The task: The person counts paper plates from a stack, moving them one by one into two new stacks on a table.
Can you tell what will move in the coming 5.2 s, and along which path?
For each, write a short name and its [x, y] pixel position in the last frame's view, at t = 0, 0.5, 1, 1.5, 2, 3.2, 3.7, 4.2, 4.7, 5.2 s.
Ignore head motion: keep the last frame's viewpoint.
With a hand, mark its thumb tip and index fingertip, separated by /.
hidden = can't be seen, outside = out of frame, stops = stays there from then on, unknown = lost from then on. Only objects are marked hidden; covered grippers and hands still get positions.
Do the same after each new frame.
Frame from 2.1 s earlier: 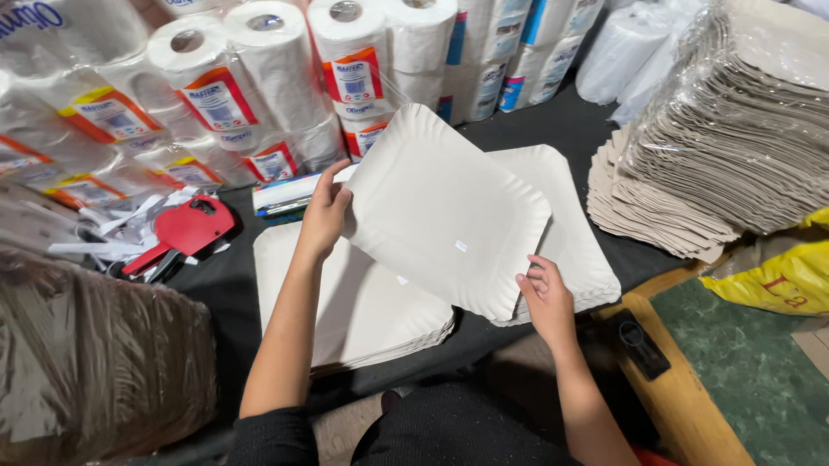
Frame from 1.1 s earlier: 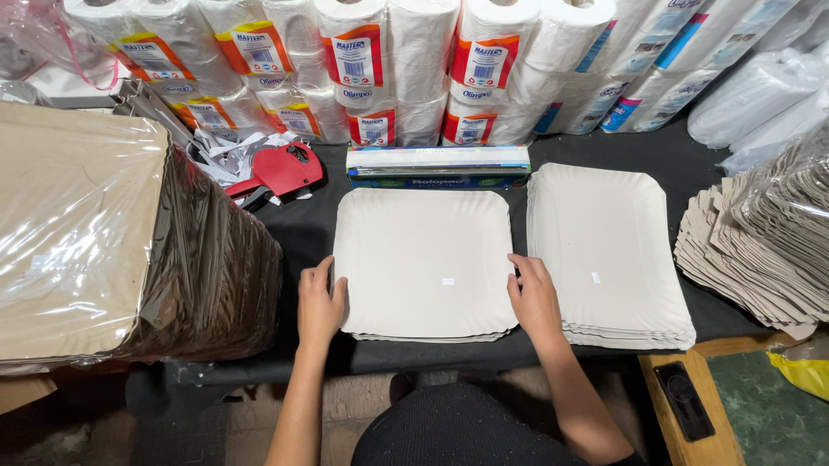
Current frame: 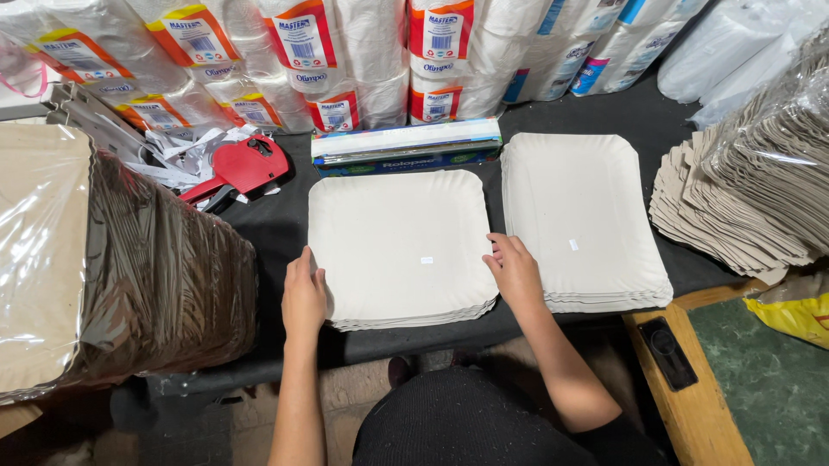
white rectangular paper plate: [582, 215] [582, 215] [582, 215] [582, 215] [595, 212] [489, 210] [408, 241] [403, 243] stops
left hand: [320, 270]/[307, 251] [420, 229]/[420, 198] [515, 185]/[519, 164] [536, 162]/[533, 139] [541, 134]/[543, 129] [384, 212]/[391, 188] [321, 263]/[316, 284] [323, 265]/[310, 265] [318, 259]/[304, 243] [444, 223]/[442, 208]
right hand: [486, 260]/[490, 238] [542, 266]/[549, 252] [590, 279]/[596, 269] [604, 284]/[606, 272] [607, 288]/[610, 276] [579, 275]/[581, 261] [502, 250]/[504, 241] [493, 258]/[497, 239] [498, 265]/[501, 246] [562, 278]/[566, 268]

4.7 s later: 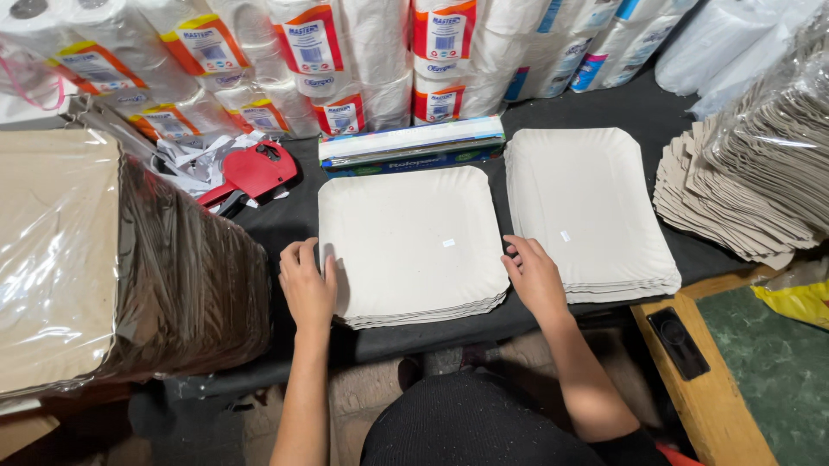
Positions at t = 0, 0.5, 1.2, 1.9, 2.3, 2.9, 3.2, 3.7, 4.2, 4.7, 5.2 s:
white rectangular paper plate: [587, 208] [587, 208] [587, 208] [601, 202] [594, 172] [498, 179] [435, 215] [408, 240] stops
left hand: [328, 259]/[313, 243] [450, 220]/[448, 205] [553, 161]/[553, 138] [544, 127]/[548, 123] [531, 99]/[527, 101] [397, 170]/[399, 152] [337, 235]/[332, 221] [323, 276]/[319, 286] [329, 276]/[324, 281] [371, 243]/[365, 229] [502, 190]/[498, 183]
right hand: [505, 260]/[507, 241] [568, 270]/[572, 260] [603, 274]/[609, 264] [609, 275]/[614, 263] [625, 269]/[642, 266] [576, 251]/[585, 235] [530, 248]/[533, 230] [496, 252]/[497, 236] [500, 254]/[501, 239] [534, 255]/[536, 247] [592, 278]/[600, 269]

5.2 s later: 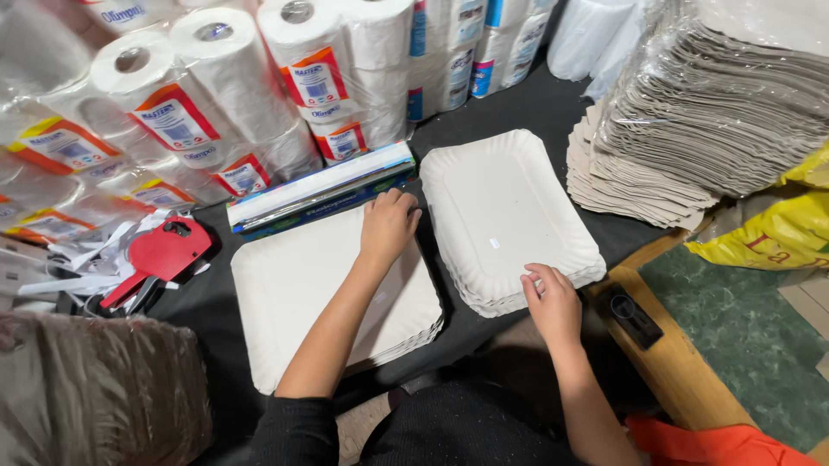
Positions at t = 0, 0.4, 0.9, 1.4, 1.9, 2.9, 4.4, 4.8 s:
white rectangular paper plate: [506, 215] [506, 215] [511, 215] [479, 192] [407, 216] [334, 292] stops
left hand: [418, 213]/[413, 208] [449, 177]/[448, 159] [443, 155]/[449, 144] [395, 145]/[397, 134] [306, 221]/[298, 199] [268, 353]/[256, 329] [391, 251]/[391, 231] [441, 189]/[438, 169]
right hand: [523, 279]/[527, 269] [552, 283]/[555, 269] [558, 281]/[556, 270] [555, 267]/[562, 250] [494, 265]/[504, 243] [431, 284]/[425, 264] [499, 283]/[500, 268] [529, 291]/[529, 278]

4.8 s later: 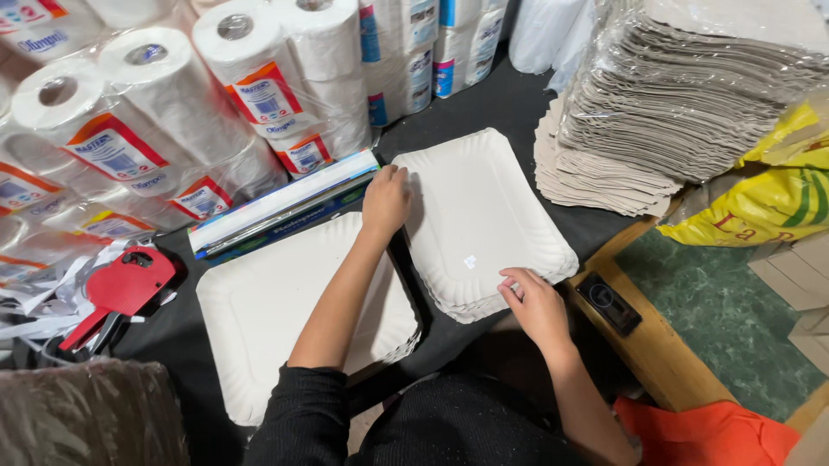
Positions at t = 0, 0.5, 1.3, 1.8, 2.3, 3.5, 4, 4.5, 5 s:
white rectangular paper plate: [479, 216] [477, 218] [420, 176] [334, 259] [306, 313] [305, 308] [302, 317] stops
left hand: [408, 192]/[403, 172] [402, 169]/[397, 159] [319, 182]/[312, 157] [250, 328]/[231, 291] [228, 371]/[219, 360] [231, 357]/[220, 341] [250, 332]/[222, 312] [374, 233]/[373, 216] [409, 179]/[401, 166]
right hand: [502, 289]/[502, 276] [510, 278]/[506, 266] [509, 254]/[510, 236] [452, 267]/[453, 245] [407, 294]/[405, 272] [406, 295]/[404, 269] [402, 300]/[402, 269] [468, 288]/[472, 264] [498, 280]/[499, 260]

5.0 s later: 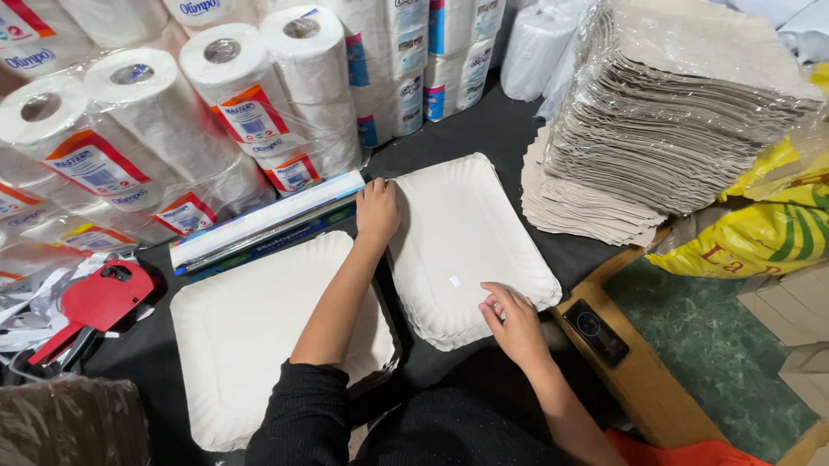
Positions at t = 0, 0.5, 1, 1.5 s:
white rectangular paper plate: [468, 243] [464, 243] [416, 225] [340, 269]
left hand: [396, 201]/[390, 188] [389, 182]/[391, 174] [321, 180]/[330, 164] [235, 308]/[227, 281]
right hand: [480, 307]/[481, 286] [484, 300]/[484, 281] [482, 288]/[488, 271] [442, 302]/[450, 275]

